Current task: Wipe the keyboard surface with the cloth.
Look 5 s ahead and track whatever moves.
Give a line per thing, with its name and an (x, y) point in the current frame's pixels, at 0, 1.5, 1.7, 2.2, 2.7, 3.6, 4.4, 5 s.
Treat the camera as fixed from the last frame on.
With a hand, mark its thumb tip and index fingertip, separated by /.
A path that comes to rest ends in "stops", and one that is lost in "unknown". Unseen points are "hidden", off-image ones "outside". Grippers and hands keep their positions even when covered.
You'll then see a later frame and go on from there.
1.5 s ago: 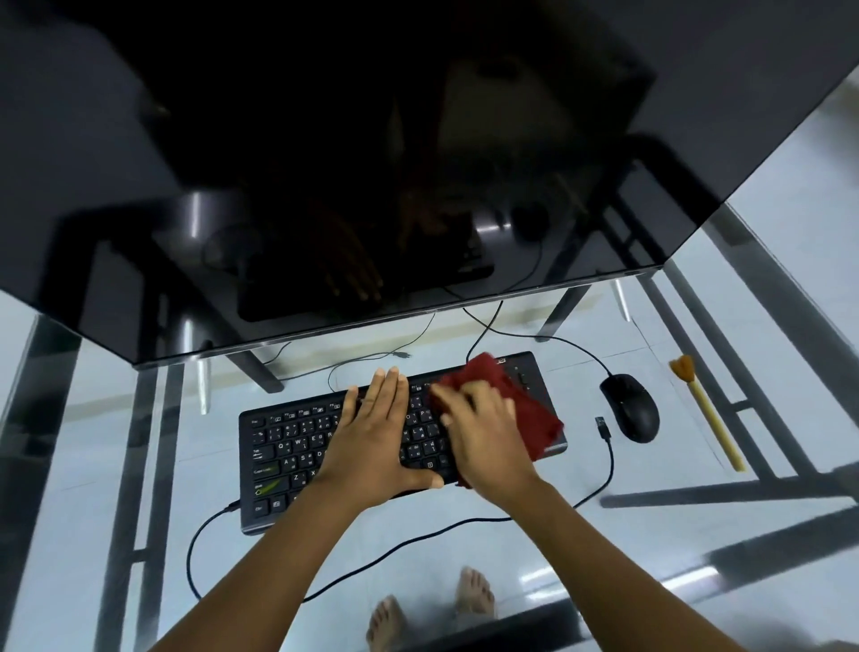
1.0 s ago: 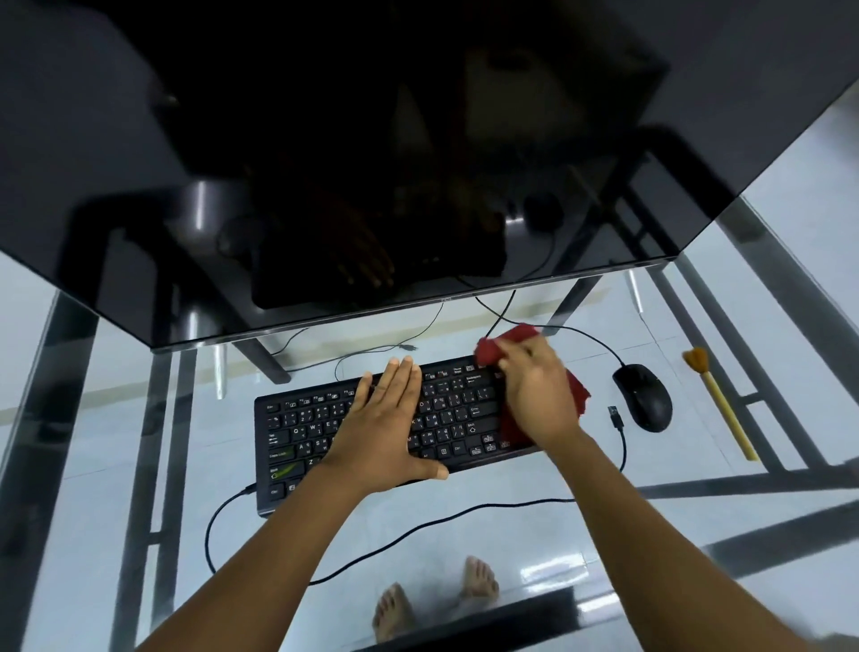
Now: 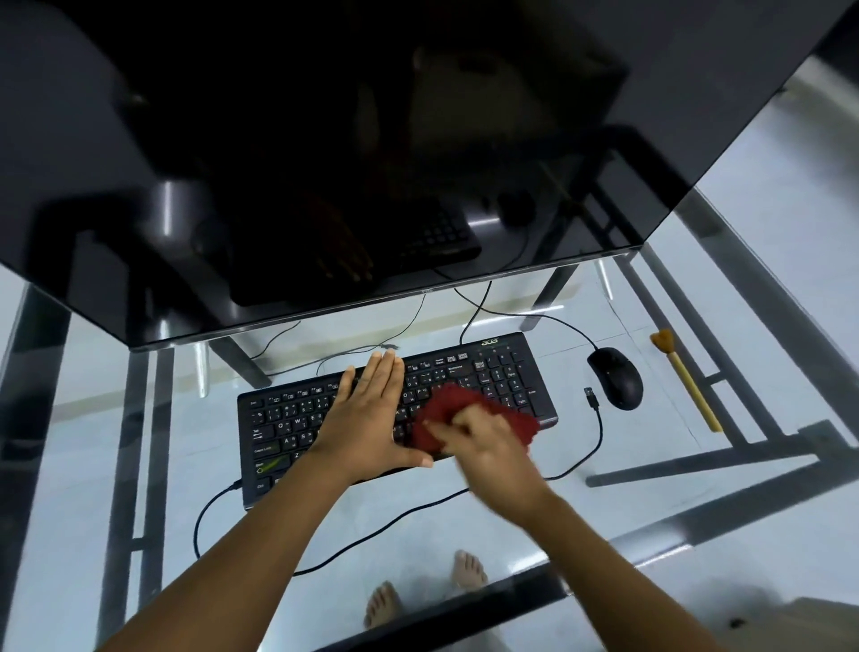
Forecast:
red cloth: (470, 419) (419, 414) (440, 411) (403, 401) (442, 390) (430, 387) (424, 422) (313, 432)
left hand: (438, 455)/(400, 351) (357, 485)/(321, 369) (355, 483)/(320, 369) (355, 483)/(319, 371) (290, 470)/(242, 394) (298, 511)/(234, 402) (299, 510)/(238, 403) (296, 517)/(226, 402)
right hand: (459, 442)/(433, 423) (399, 433)/(385, 412) (404, 426)/(396, 403) (384, 420)/(369, 394) (409, 390)/(411, 367) (404, 385)/(400, 364) (400, 446)/(386, 413) (305, 460)/(271, 439)

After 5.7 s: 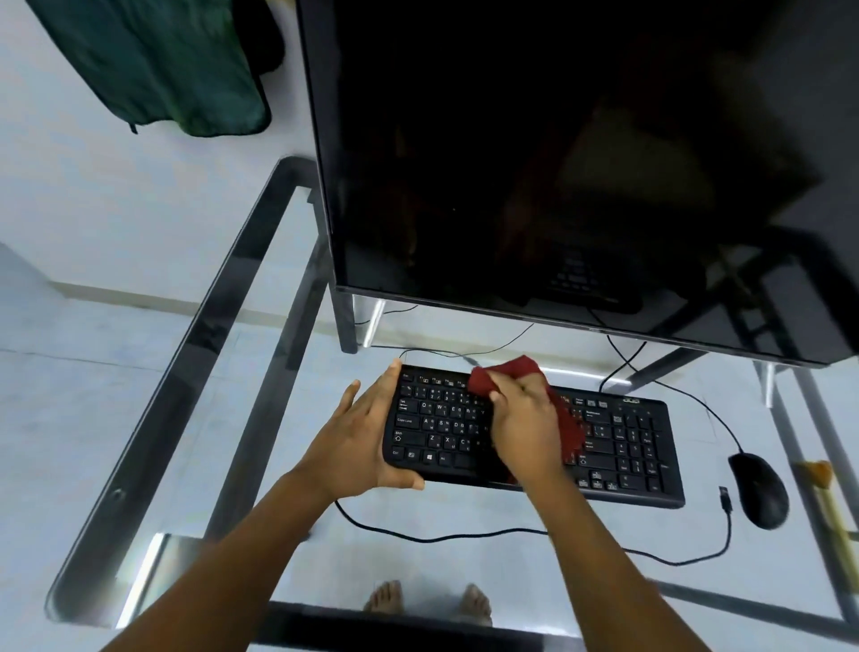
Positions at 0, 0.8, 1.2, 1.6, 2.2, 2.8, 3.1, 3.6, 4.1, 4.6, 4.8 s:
red cloth: (529, 406) (466, 398) (441, 394) (442, 426) (494, 447) (513, 406) (494, 396) (454, 395) (451, 429) (527, 411) (502, 416)
right hand: (502, 399)/(494, 374) (438, 414)/(420, 391) (412, 409)/(395, 394) (417, 458)/(390, 440) (475, 482)/(449, 474) (485, 397)/(481, 374) (472, 384)/(465, 362) (413, 405)/(410, 382) (440, 453)/(419, 435) (495, 407)/(495, 392) (458, 426)/(467, 394)

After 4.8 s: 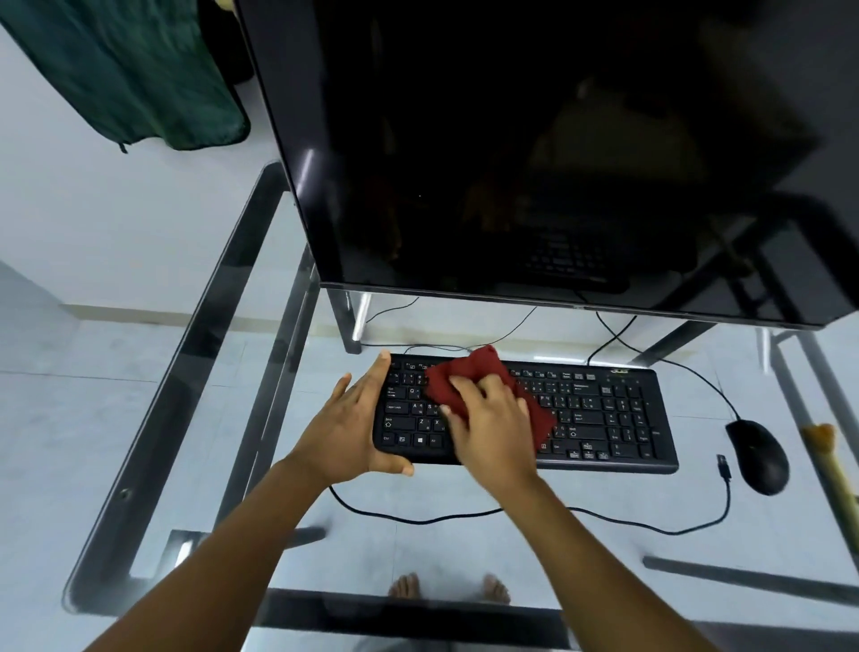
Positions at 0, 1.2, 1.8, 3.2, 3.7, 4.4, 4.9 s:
red cloth: (489, 397) (549, 411) (616, 408) (648, 430) (639, 438) (659, 410) (629, 406)
left hand: (420, 473)/(384, 349) (520, 456)/(492, 358) (567, 463)/(535, 358) stops
right hand: (445, 409)/(454, 378) (544, 439)/(515, 398) (576, 412)/(572, 383) (629, 440)/(618, 408) (621, 461)/(595, 437) (644, 389)/(642, 369) (593, 397)/(586, 370)

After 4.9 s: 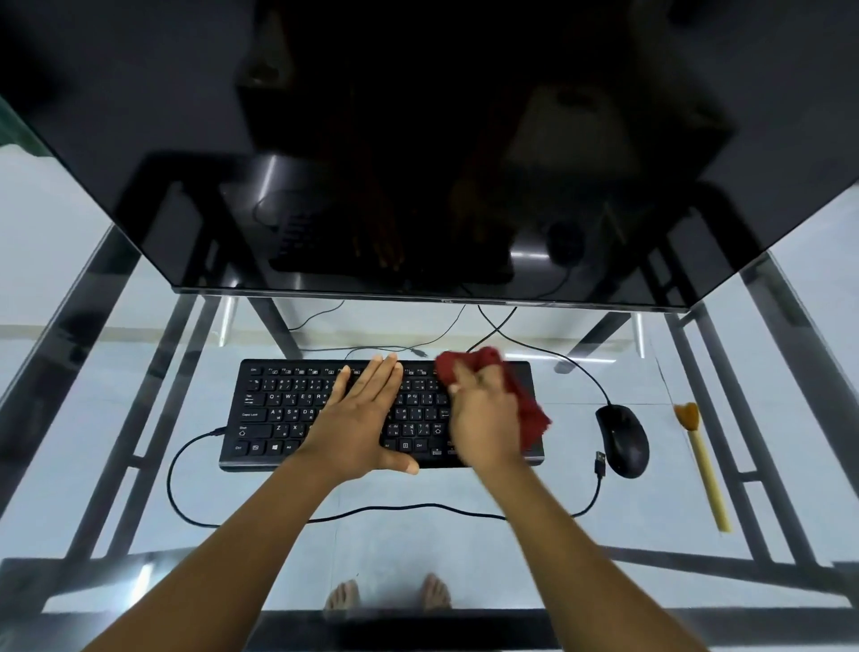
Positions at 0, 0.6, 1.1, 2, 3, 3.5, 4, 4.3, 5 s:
red cloth: (493, 397) (488, 420) (533, 417) (449, 390) (291, 397) (324, 377) (308, 412) (362, 406) (365, 382)
left hand: (423, 465)/(399, 357) (422, 464)/(398, 357) (423, 463)/(397, 357) (318, 461)/(296, 353) (246, 455)/(243, 353) stops
right hand: (457, 390)/(454, 363) (482, 445)/(456, 412) (522, 426)/(514, 393) (432, 369)/(431, 348) (272, 422)/(249, 395) (302, 376)/(293, 352) (286, 438)/(261, 412) (346, 431)/(325, 400) (349, 379)/(336, 355)

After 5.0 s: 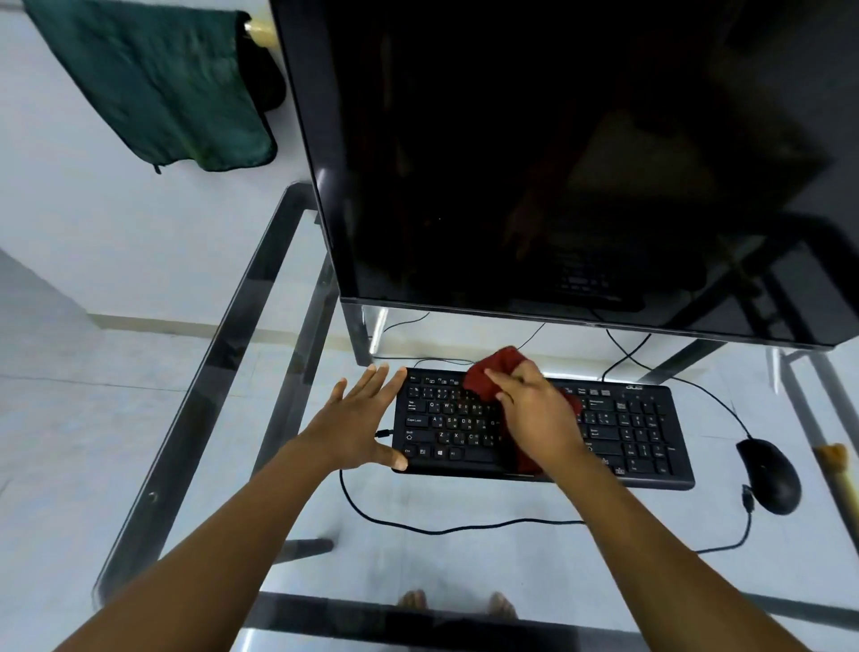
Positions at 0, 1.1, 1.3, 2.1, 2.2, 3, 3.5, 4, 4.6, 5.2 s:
red cloth: (519, 398) (493, 391) (442, 405) (515, 420) (509, 431) (552, 399) (629, 428) (615, 425) (624, 452) (583, 456)
left hand: (408, 463)/(402, 364) (408, 463)/(402, 363) (407, 463)/(401, 364) (409, 463)/(401, 364) (408, 463)/(402, 363) (493, 458)/(467, 362) (521, 455)/(489, 357) (596, 477)/(560, 372) (601, 483)/(564, 368) (606, 482)/(565, 371)
right hand: (503, 394)/(490, 369) (472, 380)/(460, 358) (424, 423)/(399, 404) (496, 437)/(486, 421) (493, 457)/(469, 435) (545, 396)/(537, 369) (622, 405)/(620, 380) (607, 421)/(599, 387) (644, 448)/(627, 416) (630, 442)/(619, 408)

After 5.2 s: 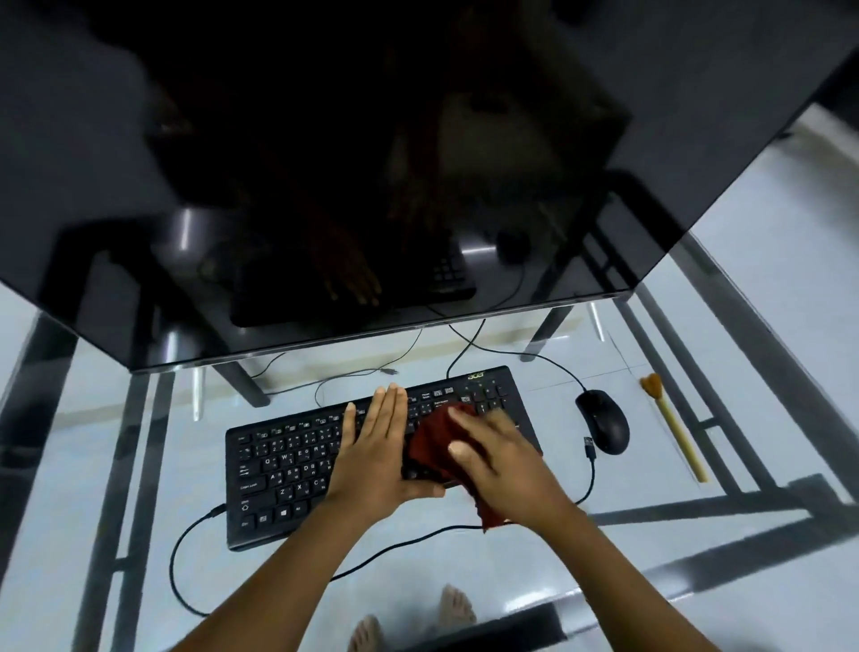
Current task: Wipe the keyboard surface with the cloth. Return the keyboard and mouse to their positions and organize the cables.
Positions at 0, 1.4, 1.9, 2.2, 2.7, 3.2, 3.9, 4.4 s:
red cloth: (456, 450) (691, 433) (659, 423) (691, 427) (706, 407) stops
black keyboard: (381, 453) (381, 453) (381, 453) (381, 453) (381, 453) (386, 450) (365, 384) (365, 366)
left hand: (449, 487)/(398, 383) (739, 382)/(736, 384) (700, 371)/(685, 348) (638, 365)/(621, 335) (444, 404)/(409, 358) (305, 541)/(229, 478) (259, 441)/(210, 407) (265, 418)/(221, 389)
right hand: (452, 446)/(450, 408) (782, 379)/(778, 385) (755, 375)/(746, 365) (703, 359)/(694, 342) (512, 397)/(522, 351) (476, 473)/(504, 391) (446, 412)/(486, 361) (443, 380)/(483, 336)

